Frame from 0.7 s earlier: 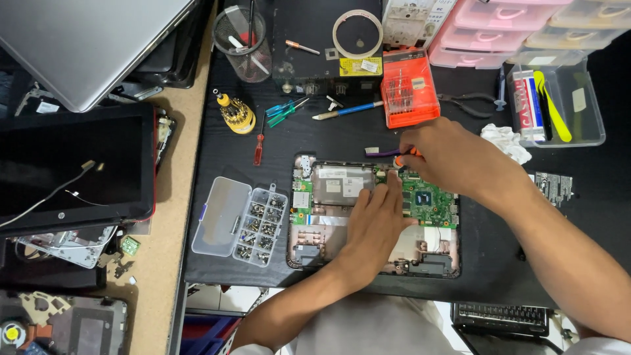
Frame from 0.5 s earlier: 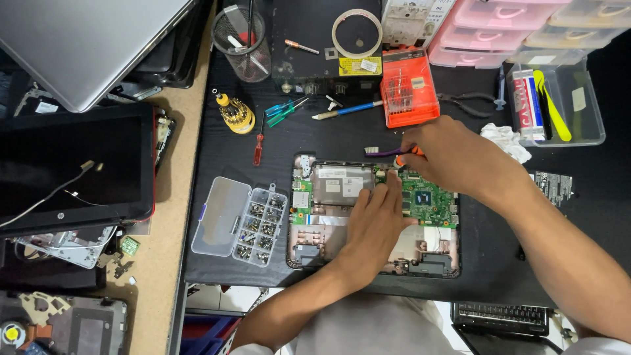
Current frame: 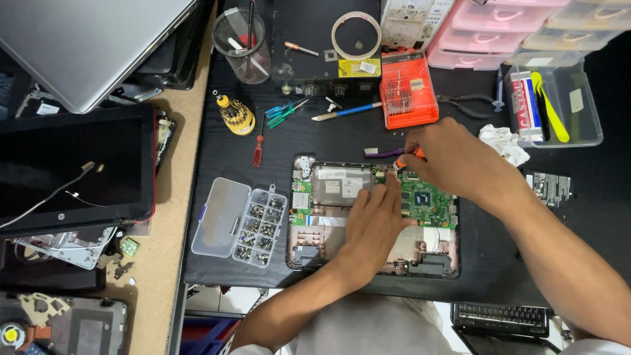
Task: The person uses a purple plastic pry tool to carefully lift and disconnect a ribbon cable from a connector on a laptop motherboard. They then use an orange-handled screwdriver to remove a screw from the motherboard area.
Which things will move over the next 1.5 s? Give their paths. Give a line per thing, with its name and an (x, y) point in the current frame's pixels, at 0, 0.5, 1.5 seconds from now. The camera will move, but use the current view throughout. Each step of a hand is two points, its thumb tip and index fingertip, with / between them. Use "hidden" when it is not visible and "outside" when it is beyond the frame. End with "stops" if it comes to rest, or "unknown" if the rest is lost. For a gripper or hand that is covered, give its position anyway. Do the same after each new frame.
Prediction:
orange-handled screwdriver: (410, 158) (411, 159) (396, 163)
right hand: (408, 160)/(409, 156) (411, 161)/(412, 159) (401, 163)/(390, 152)

